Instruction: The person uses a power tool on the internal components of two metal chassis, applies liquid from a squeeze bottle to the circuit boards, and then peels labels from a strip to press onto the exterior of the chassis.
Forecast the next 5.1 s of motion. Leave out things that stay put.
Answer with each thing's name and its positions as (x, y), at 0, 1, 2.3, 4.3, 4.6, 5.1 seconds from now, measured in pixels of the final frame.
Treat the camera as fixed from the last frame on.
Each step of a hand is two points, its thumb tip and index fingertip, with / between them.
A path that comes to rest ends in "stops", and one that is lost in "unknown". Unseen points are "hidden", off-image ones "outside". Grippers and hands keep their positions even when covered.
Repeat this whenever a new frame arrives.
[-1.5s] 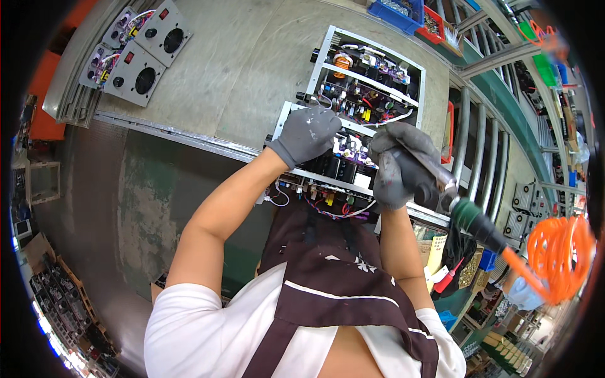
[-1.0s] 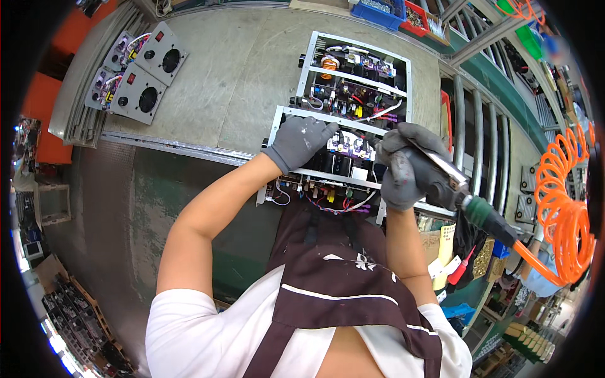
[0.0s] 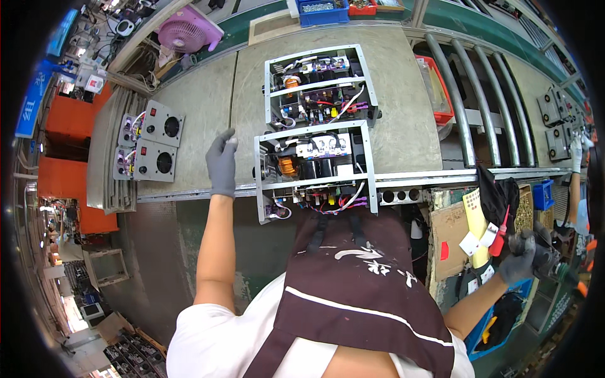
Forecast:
pneumatic screwdriver: (544, 260) (503, 293) (498, 261) hidden hidden hidden
red squeeze bottle: (498, 240) (498, 240) (498, 240) (306, 75) (302, 83) (327, 71)
open metal chassis with circuit boards: (320, 87) (320, 87) (320, 87) (331, 84) stops
left hand: (240, 140)/(236, 127) (464, 217)/(463, 213) (237, 135)/(246, 138) (297, 134)/(293, 115) stops
right hand: (529, 245)/(539, 230) (494, 292)/(501, 287) (490, 265)/(497, 257) (306, 86)/(310, 64) (310, 101)/(302, 74) (324, 81)/(331, 60)

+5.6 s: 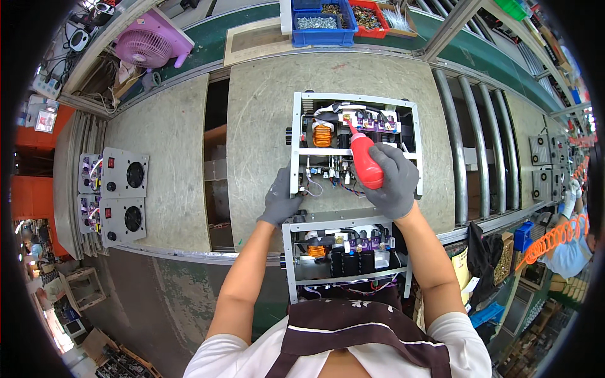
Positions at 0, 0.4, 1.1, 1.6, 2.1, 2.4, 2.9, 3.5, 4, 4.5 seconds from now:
red squeeze bottle: (365, 160) (466, 167) (409, 188) (401, 169) (398, 169) (406, 178) (462, 176) (447, 154) stops
open metal chassis with circuit boards: (354, 144) (352, 143) (365, 121) (369, 120) (368, 122) (367, 124) (354, 117) (351, 123) stops
left hand: (301, 194)/(296, 169) (299, 189)/(293, 174) (309, 168)/(302, 167) (312, 171)/(305, 167) (309, 176)/(301, 166) (308, 178)/(301, 168) (295, 160)/(293, 160) (294, 168)/(291, 165) (294, 174)/(290, 169) (298, 178)/(295, 174)
right hand: (360, 170)/(372, 148) (483, 168)/(475, 158) (397, 194)/(417, 178) (396, 181)/(405, 156) (394, 182)/(402, 157) (400, 186)/(412, 166) (464, 173)/(474, 172) (439, 148)/(455, 145) (441, 151)/(454, 146) (443, 152)/(457, 148)

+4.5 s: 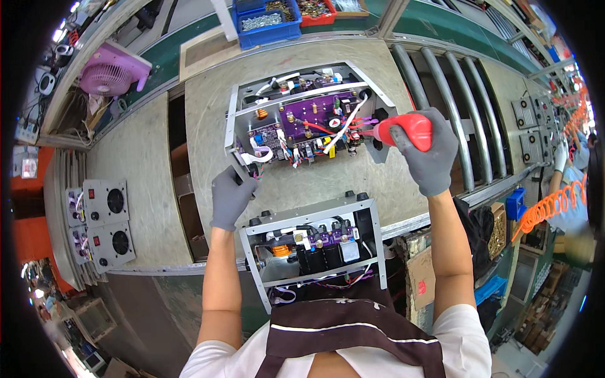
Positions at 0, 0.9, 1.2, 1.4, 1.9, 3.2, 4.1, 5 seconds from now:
red squeeze bottle: (404, 131) (351, 134) (360, 137) (364, 144) (328, 154) (349, 162) (348, 164) (344, 162)
left hand: (252, 181)/(250, 177) (264, 187)/(258, 176) (261, 189)/(256, 182) (261, 189)/(257, 183) (260, 192)/(256, 185) (254, 193)/(252, 190) (252, 193)/(249, 187) (252, 192)/(247, 183)
right hand: (393, 129)/(410, 122) (339, 140)/(354, 120) (350, 140)/(365, 123) (355, 142)/(371, 127) (316, 163)/(327, 138) (340, 169)/(358, 149) (341, 169)/(356, 151) (338, 167)/(352, 152)

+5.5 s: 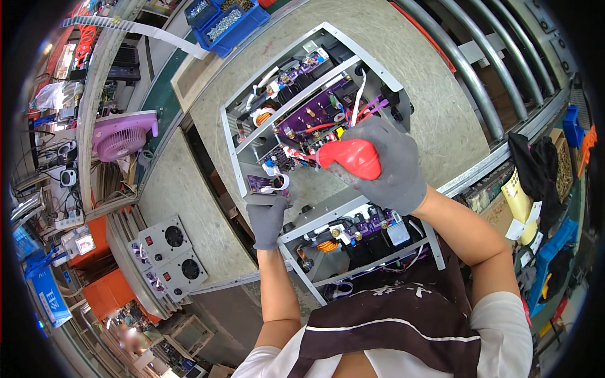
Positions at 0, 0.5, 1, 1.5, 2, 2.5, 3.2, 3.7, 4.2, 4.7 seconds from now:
red squeeze bottle: (349, 158) (348, 154) (359, 168) (311, 195) (318, 161) (318, 149) (274, 182) (388, 114) (393, 106) (283, 185)
open metal chassis with circuit boards: (310, 108) (309, 109) (312, 106) (316, 106) (312, 104) (303, 98) (296, 89) (274, 106) (264, 101) (248, 111)
left hand: (282, 196)/(271, 183) (283, 195)/(279, 190) (287, 194)/(284, 190) (292, 194)/(287, 189) (290, 194)/(286, 186) (269, 179)/(270, 175) (259, 160)/(263, 161) (242, 165)/(250, 175) (239, 149)/(208, 150) (240, 142)/(201, 144)
right hand: (340, 170)/(348, 137) (339, 163)/(347, 136) (354, 180)/(367, 148) (318, 208)/(304, 180) (317, 166)/(320, 145) (314, 155)/(323, 130) (284, 194)/(261, 168) (416, 122)/(409, 72) (422, 92)/(399, 84) (296, 191)/(263, 180)

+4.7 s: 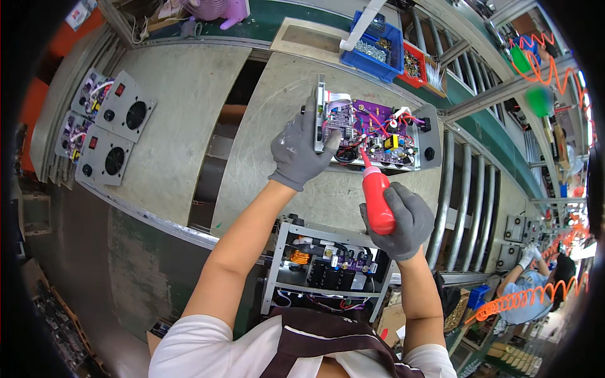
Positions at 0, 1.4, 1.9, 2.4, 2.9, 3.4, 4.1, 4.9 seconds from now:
red squeeze bottle: (377, 199) (363, 192) (448, 208) (383, 170) (352, 158) (403, 175) (416, 212) (421, 260)
open metal chassis with circuit boards: (375, 132) (362, 132) (374, 129) (375, 106) (372, 108) (370, 107) (370, 100) (379, 148)
left hand: (338, 134)/(311, 98) (344, 132)/(310, 90) (334, 115)/(326, 94) (326, 51)/(315, 43) (322, 49)/(313, 42) (323, 47)/(312, 40) (320, 40)/(310, 34) (309, 148)/(299, 112)
right hand: (364, 207)/(387, 188) (367, 208)/(358, 179) (467, 209)/(459, 199) (376, 176)/(396, 155) (342, 168)/(361, 146) (398, 178)/(415, 168) (435, 212)/(419, 205) (443, 262)/(423, 250)

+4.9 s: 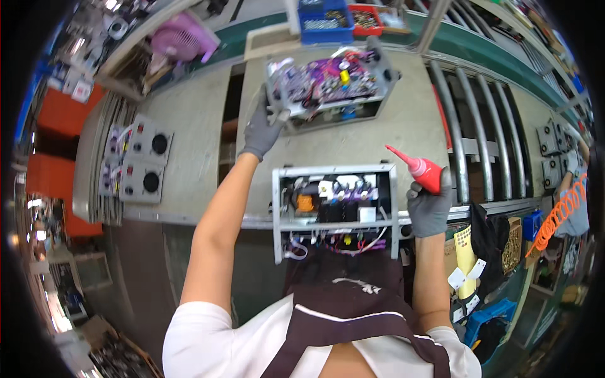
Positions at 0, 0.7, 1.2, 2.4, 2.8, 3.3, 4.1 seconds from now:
red squeeze bottle: (426, 175) (318, 237) (356, 234) (438, 187) (332, 148) (307, 150) (361, 128)
open metal chassis with circuit boards: (336, 210) (333, 208) (337, 207) (330, 194) stops
left hand: (285, 114)/(269, 91) (292, 254)/(280, 225) (293, 248)/(285, 227) (277, 235)/(275, 225) (279, 232)/(274, 215) stops
right hand: (450, 168)/(425, 164) (313, 244)/(322, 224) (349, 239)/(361, 223) (451, 173)/(472, 142) (317, 155)/(313, 119) (298, 163)/(287, 135) (345, 121)/(344, 82)

